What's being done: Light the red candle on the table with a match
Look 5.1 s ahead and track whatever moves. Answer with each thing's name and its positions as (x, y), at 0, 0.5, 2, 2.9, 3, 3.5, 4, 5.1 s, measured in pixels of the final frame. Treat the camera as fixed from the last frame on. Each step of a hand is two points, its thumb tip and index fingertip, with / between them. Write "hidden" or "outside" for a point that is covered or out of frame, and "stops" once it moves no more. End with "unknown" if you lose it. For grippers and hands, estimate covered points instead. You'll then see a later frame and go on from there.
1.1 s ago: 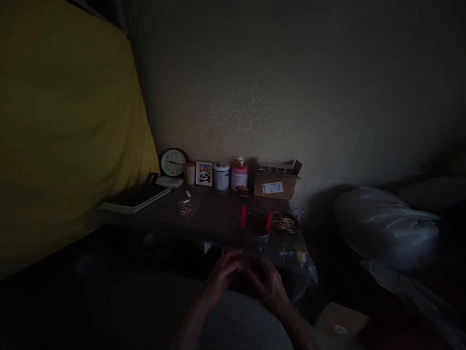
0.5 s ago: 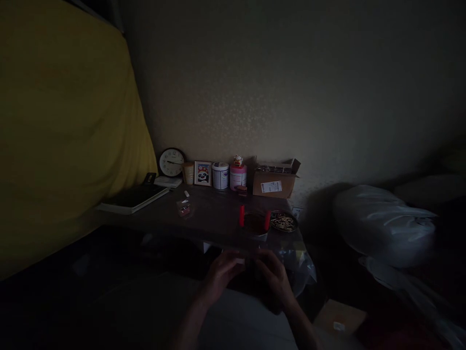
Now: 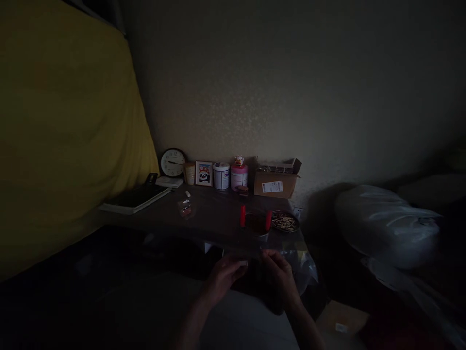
small matchbox: (242, 263) (243, 263) (236, 257) (234, 254) stops
wooden matchstick: (261, 254) (258, 256) (260, 254) (269, 243) (270, 243) (265, 234) (257, 224) (248, 206)
left hand: (240, 262)/(243, 256) (241, 263)/(246, 255) (233, 254)/(236, 250) (232, 253)/(235, 246) stops
right hand: (264, 254)/(263, 256) (260, 257)/(257, 259) (261, 255)/(257, 247) (275, 248)/(274, 248) (274, 247)/(274, 247) (270, 239)/(270, 240) (261, 227)/(261, 227) (254, 210)/(252, 209)

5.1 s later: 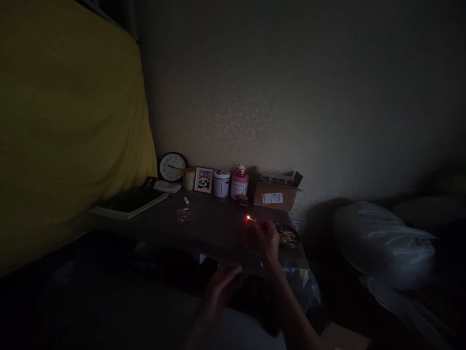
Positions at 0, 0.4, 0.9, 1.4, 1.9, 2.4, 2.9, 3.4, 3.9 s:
wooden matchstick: (252, 220) (250, 219) (250, 219) (254, 216) (284, 253) (287, 273) (299, 250) (301, 243) (300, 242)
left hand: (236, 269)/(240, 263) (235, 270)/(239, 263) (234, 270)/(239, 264) (235, 268)/(238, 267) (225, 268)/(227, 262) (226, 268)/(229, 264) (227, 268)/(232, 266) stops
right hand: (258, 224)/(256, 223) (255, 222)/(254, 222) (255, 222)/(253, 221) (262, 219)/(260, 220) (294, 255)/(293, 260) (289, 276)/(290, 278) (301, 249)/(301, 250) (304, 247)/(302, 246) (301, 243)/(299, 243)

